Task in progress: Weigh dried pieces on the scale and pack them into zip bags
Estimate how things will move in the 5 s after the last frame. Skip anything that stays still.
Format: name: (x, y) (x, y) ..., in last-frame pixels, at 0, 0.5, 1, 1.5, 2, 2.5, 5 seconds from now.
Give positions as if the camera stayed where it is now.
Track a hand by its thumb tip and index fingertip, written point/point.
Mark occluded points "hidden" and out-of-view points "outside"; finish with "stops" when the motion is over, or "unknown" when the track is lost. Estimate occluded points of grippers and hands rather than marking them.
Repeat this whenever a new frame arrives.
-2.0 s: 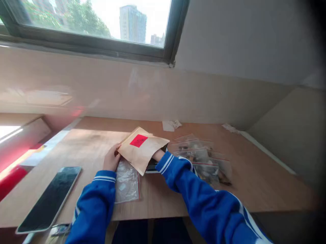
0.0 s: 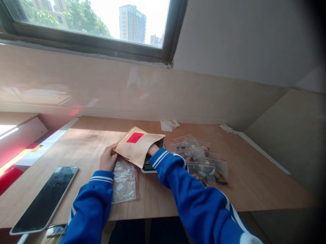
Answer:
brown paper pouch with red label: (138, 146) (138, 147) (136, 146) (129, 131) (126, 128) (128, 131) (132, 142)

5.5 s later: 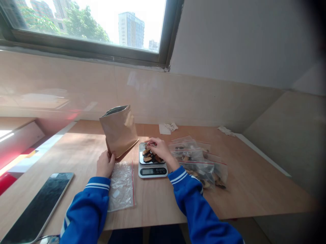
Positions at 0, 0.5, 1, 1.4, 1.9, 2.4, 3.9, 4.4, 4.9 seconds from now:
brown paper pouch with red label: (120, 132) (125, 136) (123, 135) (116, 131) (117, 135) stops
clear zip bag with red seal: (122, 186) (122, 186) (122, 186) (122, 186) (121, 184) (123, 180) (128, 154) stops
left hand: (114, 153)/(113, 155) (116, 154)/(110, 147) (114, 152)/(109, 146) (112, 151)/(99, 143) (135, 185)/(133, 172) (130, 178)/(128, 178) (121, 150)/(126, 146) (121, 152)/(124, 152) (120, 153)/(124, 152)
right hand: (149, 145)/(145, 143) (157, 147)/(153, 146) (180, 170)/(173, 170) (180, 170)/(174, 170) (181, 170)/(174, 171) (157, 179)/(153, 176) (160, 160)/(159, 150) (155, 157)/(158, 151) (159, 157)/(159, 152)

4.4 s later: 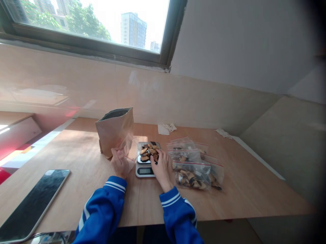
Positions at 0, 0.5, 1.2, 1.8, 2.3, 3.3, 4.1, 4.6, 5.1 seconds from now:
bunch of brown dried pieces: (150, 153) (150, 153) (148, 152) (147, 151) (149, 152) (144, 150) (148, 149) (149, 147) (148, 146)
right hand: (153, 156)/(156, 150) (156, 157)/(157, 151) (153, 146)/(154, 142) (144, 145)/(136, 142) (144, 161)/(144, 154) (131, 151)/(130, 140) (140, 152)/(139, 148) (146, 146)/(142, 147) (140, 135)/(136, 134)

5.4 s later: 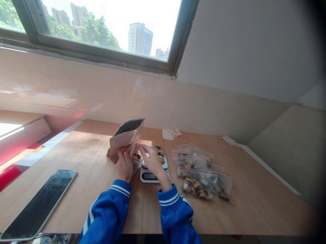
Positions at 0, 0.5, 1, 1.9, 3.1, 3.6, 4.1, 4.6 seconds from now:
clear zip bag with red seal: (133, 160) (134, 160) (132, 159) (135, 161) (142, 155) (149, 173) (152, 168) (151, 175)
bunch of brown dried pieces: (157, 155) (159, 152) (158, 154) (136, 157) (141, 155) (150, 178) (153, 171) (152, 178)
right hand: (141, 148)/(135, 145) (156, 153)/(155, 149) (157, 154)/(156, 151) (134, 150)/(135, 156) (145, 161)/(156, 147) (165, 161)/(163, 151) (168, 155)/(165, 145) (169, 169)/(164, 168)

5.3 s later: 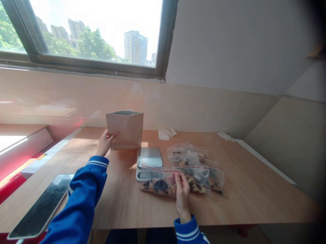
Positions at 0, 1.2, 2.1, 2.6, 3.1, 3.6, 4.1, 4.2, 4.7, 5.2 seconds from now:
brown paper pouch with red label: (125, 130) (133, 131) stops
clear zip bag with red seal: (159, 182) (157, 181) (147, 184) (146, 186) stops
bunch of brown dried pieces: (158, 186) (157, 184) (147, 188) (146, 192) stops
left hand: (118, 134)/(116, 131) (143, 175)/(145, 171) (131, 173)/(132, 172) (131, 175)/(132, 177) (134, 177)/(134, 175) (133, 178)/(132, 176) (135, 178)/(135, 175) (135, 178)/(135, 175) (134, 179)/(134, 176) (138, 181)/(139, 177)
right hand: (177, 174)/(173, 177) (176, 173)/(170, 177) (167, 174)/(162, 174) (166, 175)/(162, 176) (167, 175)/(163, 175) (164, 176)/(162, 176) (163, 177)/(161, 175) (162, 177)/(159, 174) (159, 178)/(158, 178) (162, 178)/(159, 176)

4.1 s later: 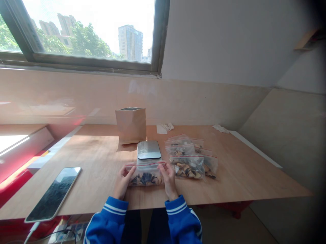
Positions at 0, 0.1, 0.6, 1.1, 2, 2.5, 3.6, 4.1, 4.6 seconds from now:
bunch of brown dried pieces: (146, 179) (146, 179) (145, 179) (147, 179) (146, 181) (147, 182) (144, 184) (144, 183) (147, 186)
left hand: (135, 167)/(135, 165) (135, 167)/(135, 165) (135, 168)/(134, 166) (139, 170)/(139, 167) (141, 172)/(143, 170) (142, 172)/(143, 170) (145, 174)/(145, 171) (140, 170)/(143, 170) (126, 166)/(140, 166)
right hand: (161, 165)/(159, 164) (160, 165)/(158, 164) (158, 166)/(156, 167) (160, 166)/(157, 165) (156, 169)/(154, 167) (154, 170)/(154, 170) (147, 173)/(146, 173) (149, 172)/(147, 170) (165, 168)/(157, 171)

